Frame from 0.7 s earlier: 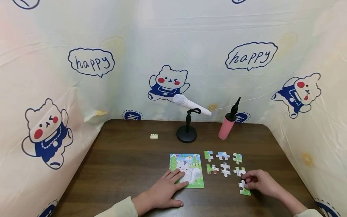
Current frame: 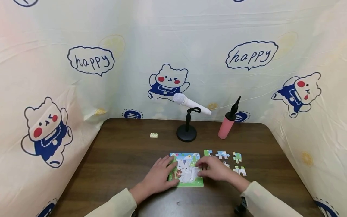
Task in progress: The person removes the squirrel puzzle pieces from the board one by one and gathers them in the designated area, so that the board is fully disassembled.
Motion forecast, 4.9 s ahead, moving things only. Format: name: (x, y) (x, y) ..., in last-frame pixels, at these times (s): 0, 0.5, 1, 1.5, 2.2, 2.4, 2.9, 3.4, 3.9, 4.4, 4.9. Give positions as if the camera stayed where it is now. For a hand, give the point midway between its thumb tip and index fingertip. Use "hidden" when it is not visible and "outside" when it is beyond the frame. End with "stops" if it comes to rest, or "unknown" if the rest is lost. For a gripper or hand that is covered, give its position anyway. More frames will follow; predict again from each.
mostly white squirrel body puzzle piece: (187, 178) (187, 178) (185, 178) (185, 177) (208, 178) (219, 182) (228, 187) stops
right hand: (192, 171) (179, 175) (178, 179) (179, 177) (200, 174) (212, 177) (220, 183) (221, 182) (217, 179) (182, 174) (171, 178)

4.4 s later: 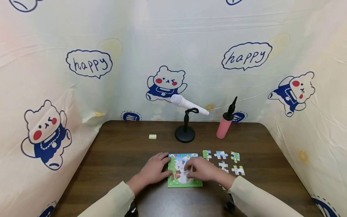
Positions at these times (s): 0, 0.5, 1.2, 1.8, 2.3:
green corner puzzle piece with tree trunk: (175, 178) (174, 177) (175, 172) (175, 175) (205, 178)
right hand: (181, 175) (170, 179) (169, 176) (172, 172) (200, 172)

